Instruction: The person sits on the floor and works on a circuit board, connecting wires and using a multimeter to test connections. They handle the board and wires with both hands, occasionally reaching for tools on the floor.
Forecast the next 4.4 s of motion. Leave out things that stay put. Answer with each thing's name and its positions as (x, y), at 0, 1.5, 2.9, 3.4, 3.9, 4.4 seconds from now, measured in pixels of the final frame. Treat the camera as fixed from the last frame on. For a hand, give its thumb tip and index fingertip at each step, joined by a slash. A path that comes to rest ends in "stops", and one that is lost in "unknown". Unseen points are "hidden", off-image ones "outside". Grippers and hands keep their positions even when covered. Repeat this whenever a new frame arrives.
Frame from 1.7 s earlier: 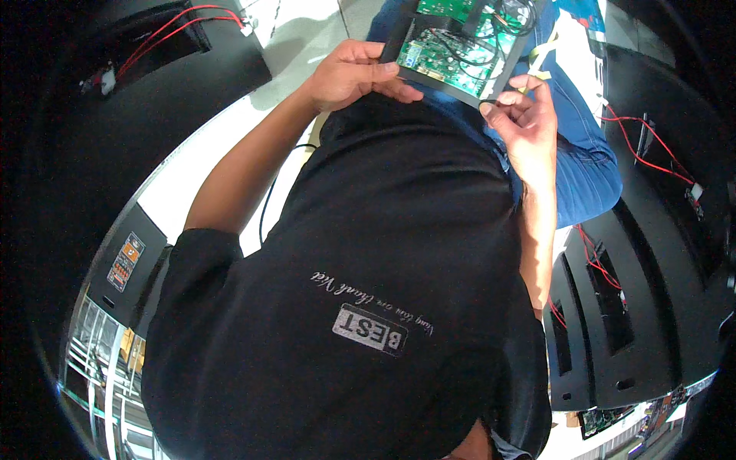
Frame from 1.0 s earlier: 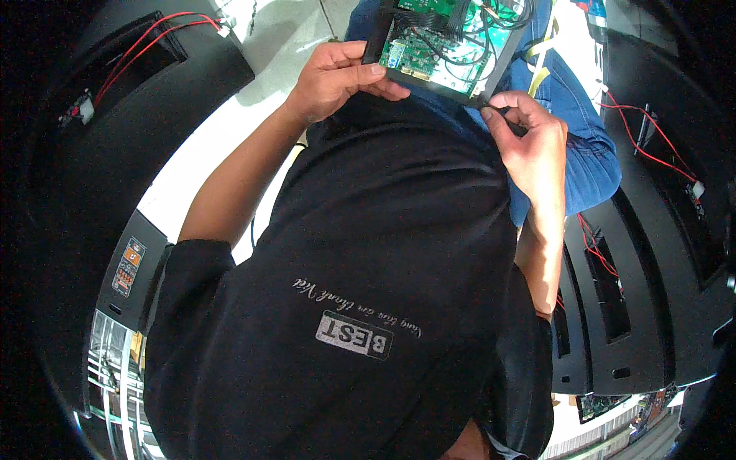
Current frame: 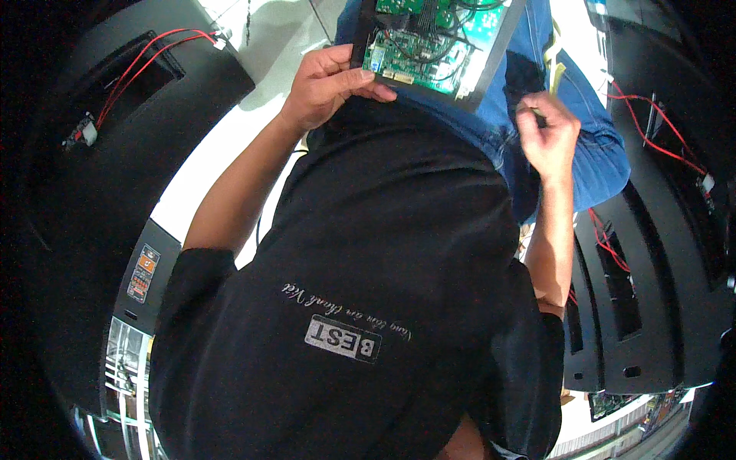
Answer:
amplifier circuit board module: (435, 21) outside (549, 102) (581, 110) (587, 112) (581, 109)
red wire with white connector: (655, 129) (655, 129) (656, 100) (660, 170) (649, 172) (633, 146)
left hand: (363, 69)/(383, 62) (355, 75)/(377, 57) (416, 144)/(462, 115) (491, 119)/(520, 101) (507, 105)/(530, 98) (502, 105)/(532, 87)

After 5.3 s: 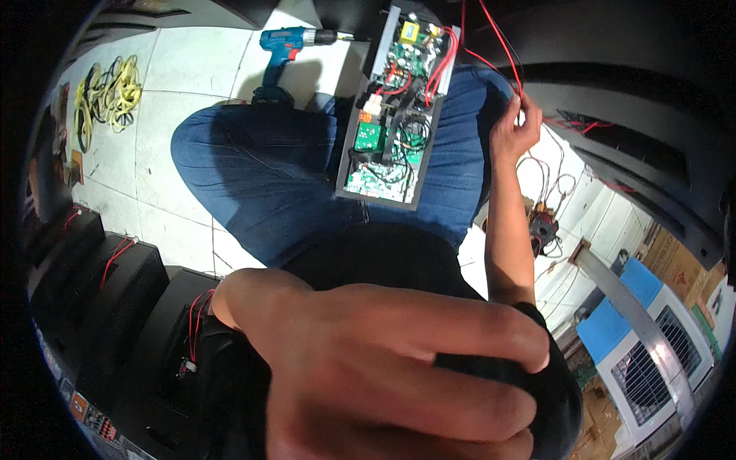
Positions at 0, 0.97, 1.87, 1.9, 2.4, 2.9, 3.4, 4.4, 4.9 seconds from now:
amplifier circuit board module: (398, 110) (402, 103) (361, 124) (360, 124) (334, 127) (305, 132) (242, 181) (390, 106) (372, 101)
red wire with white connector: (504, 48) (497, 39) (530, 75) (514, 78) (470, 17) (472, 10) (474, 3) (472, 67) (472, 67)
left hand: outside/(526, 444) (341, 128)/(345, 120) (365, 140)/(363, 140) (364, 140)/(363, 140) (366, 137)/(366, 139) (368, 137)/(369, 137) (375, 135)/(372, 140) (332, 136)/(331, 128) (320, 136)/(320, 127)
right hand: (518, 98)/(523, 93) (465, 50)/(460, 49) (542, 190)/(537, 160) (530, 183)/(532, 152) (460, 66)/(457, 59) (444, 41)/(455, 43) (442, 44)/(457, 58) (530, 233)/(532, 232) (521, 226)/(521, 237)

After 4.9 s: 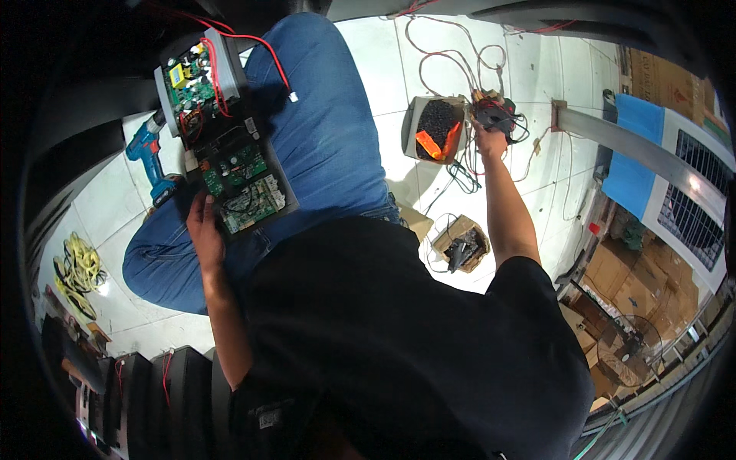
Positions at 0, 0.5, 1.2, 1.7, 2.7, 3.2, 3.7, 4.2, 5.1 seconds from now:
amplifier circuit board module: (224, 136) (222, 134) (213, 138) (215, 138) (227, 134) (231, 124) (236, 118) (230, 129) (224, 130)
black power unit wrapped in red wires: (495, 115) (494, 115) (491, 117) (493, 119) (589, 118) (583, 195) (567, 260) (548, 309) (523, 149)
black power cord with plug: (462, 176) (462, 176) (462, 176) (462, 176) (493, 161) (500, 196) (505, 224) (507, 247) (465, 200)
left hand: (208, 198)/(208, 188) (209, 199)/(213, 191) (202, 203)/(208, 194) (203, 202)/(211, 193) (212, 191)/(216, 184) (220, 181)/(226, 177) (222, 173)/(231, 170) (210, 177)/(221, 167) (195, 188)/(202, 177)
right hand: (473, 124)/(483, 133) (487, 150)/(498, 157) (489, 142)/(502, 154) (490, 139)/(501, 148) (605, 147)/(629, 142) unknown

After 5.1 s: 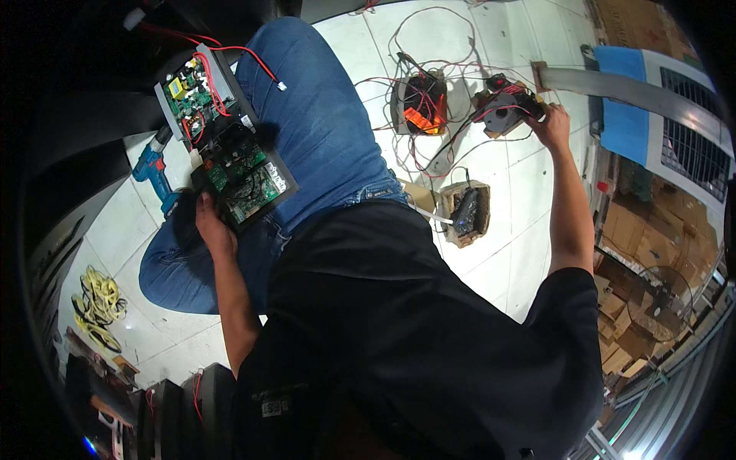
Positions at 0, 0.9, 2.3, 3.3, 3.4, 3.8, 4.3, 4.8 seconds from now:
amplifier circuit board module: (223, 138) (194, 153) (204, 149) (205, 151) (206, 152) (210, 149) stops
black power unit wrapped in red wires: (507, 106) (473, 112) (474, 109) (491, 93) stops
black power cord with plug: (460, 159) (460, 155) (466, 147) (478, 131) (478, 131) (478, 131) (553, 238) (454, 167)
left hand: (203, 195)/(208, 186) (199, 218)/(204, 204) (208, 215)/(212, 200) (205, 214)/(209, 201) (204, 215)/(209, 200) (205, 213)/(209, 198) (205, 210)/(210, 196) (206, 205)/(213, 192)
right hand: (529, 120)/(538, 110) (496, 139)/(504, 120) (501, 102)/(505, 111) (542, 89)/(540, 98) (534, 71)/(529, 80) (517, 78)/(516, 83) (570, 174)/(567, 178) (450, 192)/(452, 193)

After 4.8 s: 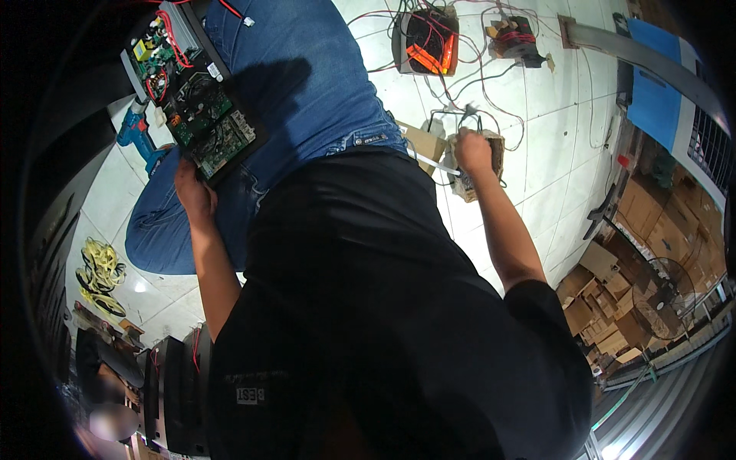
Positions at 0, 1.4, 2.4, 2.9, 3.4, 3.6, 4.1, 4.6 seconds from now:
amplifier circuit board module: (190, 95) (177, 110) (200, 80) (205, 74) (217, 65) (216, 68) (221, 64) (225, 57)
black power unit wrapped in red wires: (513, 39) (513, 39) (490, 174) hidden hidden hidden hidden hidden
left hand: (189, 159)/(196, 145) (183, 173)/(189, 158) (209, 162)/(201, 146) (210, 127)/(225, 120) (220, 115)/(238, 105) (222, 116)/(242, 109) (225, 110)/(248, 103) (231, 106)/(248, 94)
right hand: (460, 139)/(462, 141) (496, 63)/(489, 60) (486, 161)/(483, 159) (436, 101)/(440, 102) (335, 30)/(352, 34) (334, 25)/(355, 32) stops

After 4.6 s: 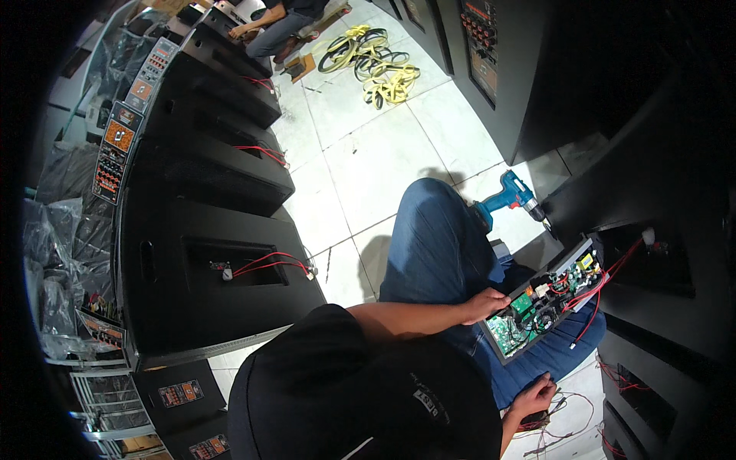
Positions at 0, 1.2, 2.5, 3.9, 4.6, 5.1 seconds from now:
amplifier circuit board module: (545, 299) (546, 300) (543, 292) (545, 298) (527, 279) (526, 265)
left hand: (509, 300)/(512, 310) (511, 299)/(513, 312) (497, 297)/(491, 306) (512, 297)/(506, 316) (488, 275)/(491, 285) (487, 264)/(492, 273)
right hand: (548, 375)/(541, 383) (518, 380)/(543, 387) (525, 422)/(531, 417) (549, 413)/(548, 418) outside (524, 419)/(524, 424)

